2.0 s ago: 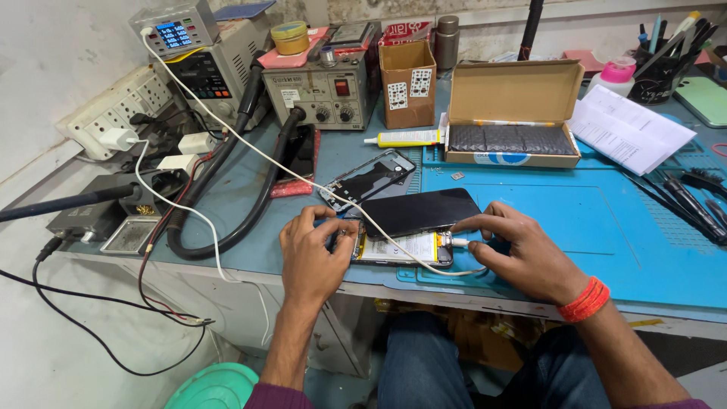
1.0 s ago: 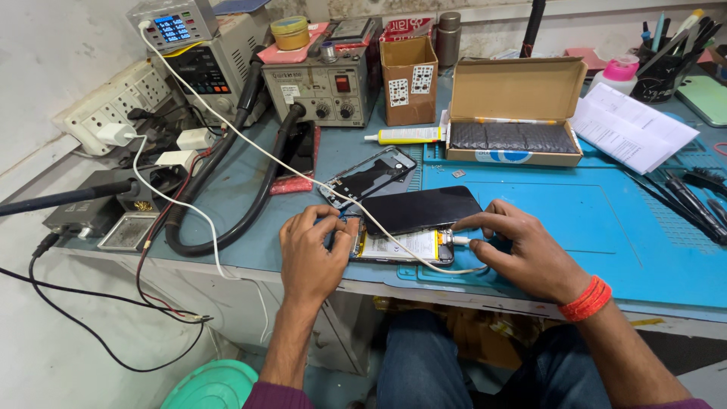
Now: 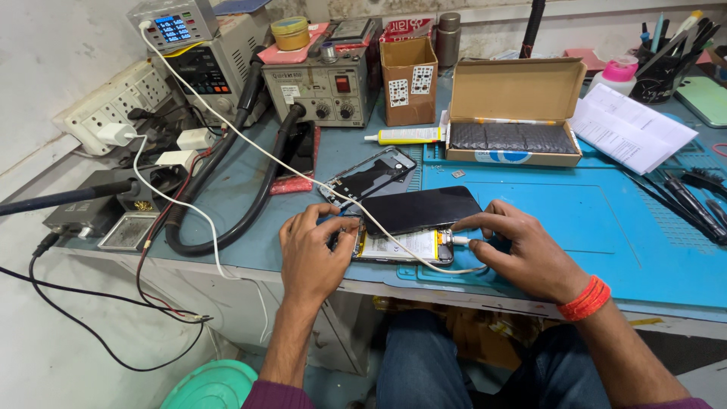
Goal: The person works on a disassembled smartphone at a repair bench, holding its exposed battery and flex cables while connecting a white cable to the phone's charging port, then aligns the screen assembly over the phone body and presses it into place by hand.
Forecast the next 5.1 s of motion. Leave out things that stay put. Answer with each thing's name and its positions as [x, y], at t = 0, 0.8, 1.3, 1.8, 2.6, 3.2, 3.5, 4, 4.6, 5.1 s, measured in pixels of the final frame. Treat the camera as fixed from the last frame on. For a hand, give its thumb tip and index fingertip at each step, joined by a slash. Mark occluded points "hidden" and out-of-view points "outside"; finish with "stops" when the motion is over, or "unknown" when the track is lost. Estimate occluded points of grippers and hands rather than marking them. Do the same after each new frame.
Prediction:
white USB charging cable: [312, 180] [301, 174] [316, 167] [317, 159] [302, 160] [299, 161] [302, 157] [302, 159] [299, 162] [298, 165]
opened smartphone body with exposed battery: [400, 245] [386, 238] [400, 230] [398, 220] [388, 223] [383, 224] [386, 220] [387, 224] [386, 227] [386, 232]
left hand: [352, 232]/[356, 224] [340, 222]/[341, 215] [357, 212]/[355, 203] [348, 204]/[349, 202] [329, 206]/[335, 196] [327, 218]/[332, 193] [327, 217]/[333, 189] [329, 223]/[336, 191] [327, 226]/[334, 193] [340, 220]/[339, 198]
right hand: [477, 245]/[461, 227] [459, 236]/[446, 220] [475, 227]/[459, 211] [467, 217]/[454, 201] [465, 221]/[449, 204] [461, 223]/[447, 207] [463, 218]/[448, 202] [466, 220]/[449, 204] [467, 225]/[450, 207] [470, 231]/[453, 212]

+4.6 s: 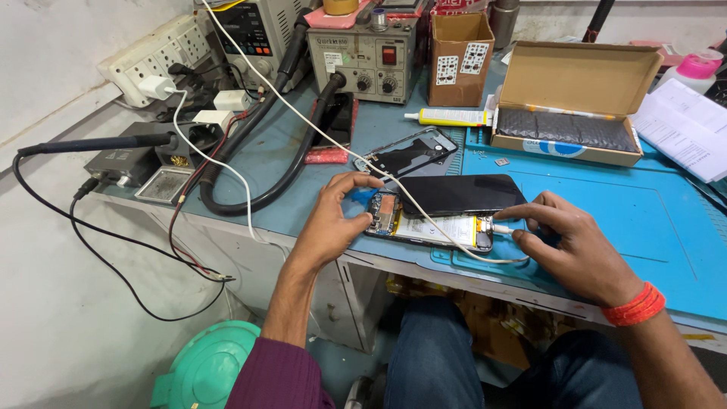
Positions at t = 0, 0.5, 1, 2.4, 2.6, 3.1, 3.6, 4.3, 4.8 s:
white USB charging cable: [346, 150] [345, 153] [343, 156] [342, 161] [342, 162] [342, 161] [339, 156] [333, 154] [332, 154]
opened smartphone body with exposed battery: [428, 228] [428, 233] [431, 239] [436, 249] [437, 251] [436, 247] [435, 245] [430, 242] [427, 242]
left hand: [367, 219]/[378, 186] [382, 215]/[383, 192] [390, 223]/[390, 204] [397, 229]/[380, 182] [396, 231]/[375, 184] [414, 265]/[383, 182] [414, 267]/[374, 169] [409, 263]/[370, 169] [406, 263]/[376, 170]
right hand: [518, 237]/[500, 216] [520, 244]/[503, 222] [522, 250]/[507, 227] [521, 260]/[519, 244] [521, 263]/[519, 248] [519, 260]/[516, 244] [521, 257]/[517, 236] [513, 253]/[510, 238] [512, 253]/[508, 238]

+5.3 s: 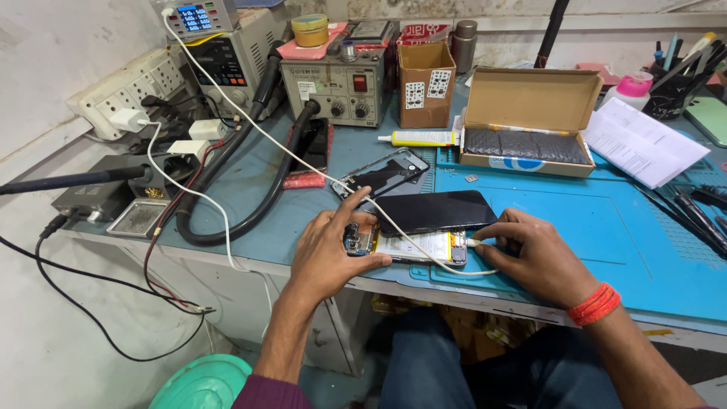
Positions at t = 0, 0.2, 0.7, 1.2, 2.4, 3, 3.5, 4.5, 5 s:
left hand: [389, 266]/[366, 187] [388, 268]/[366, 190] [387, 267]/[356, 189] [386, 265]/[367, 194] [385, 265]/[368, 199] [387, 265]/[370, 206] [387, 265]/[370, 208] [390, 265]/[373, 211] [390, 266]/[373, 215]

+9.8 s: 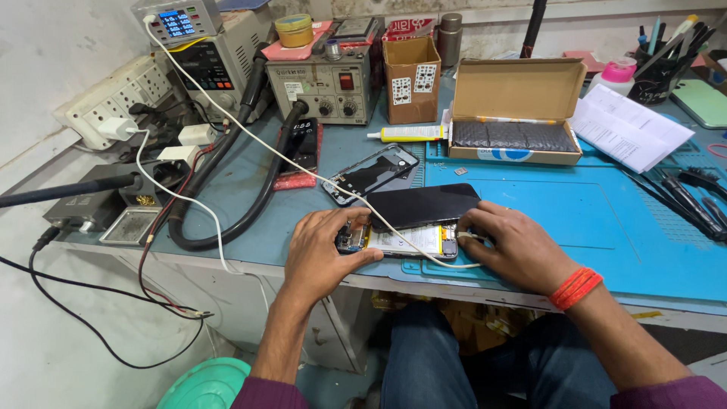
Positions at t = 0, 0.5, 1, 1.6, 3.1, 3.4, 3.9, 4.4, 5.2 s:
white USB charging cable: [311, 173] [313, 173] [312, 171] [314, 169] [314, 168] [316, 169] [313, 178] [249, 219] [280, 197]
right hand: [463, 242]/[467, 229] [465, 245]/[468, 234] [466, 245]/[468, 234] [465, 244]/[462, 229] [468, 243]/[459, 228] [473, 241]/[465, 226] [477, 268]/[470, 267] [452, 286]/[451, 276] [469, 242]/[470, 236]

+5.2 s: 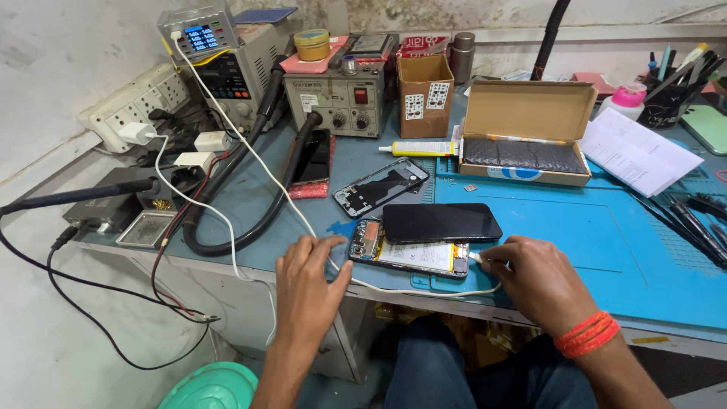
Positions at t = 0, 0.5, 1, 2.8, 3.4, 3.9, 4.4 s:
white USB charging cable: [295, 208] [305, 195] [305, 195] hidden hidden [314, 181] [313, 188]
left hand: [349, 266]/[341, 242] [362, 265]/[345, 227] [363, 266]/[348, 228] [375, 226]/[360, 218] [373, 226]/[361, 222] [374, 229]/[361, 227] [354, 229]/[355, 221]

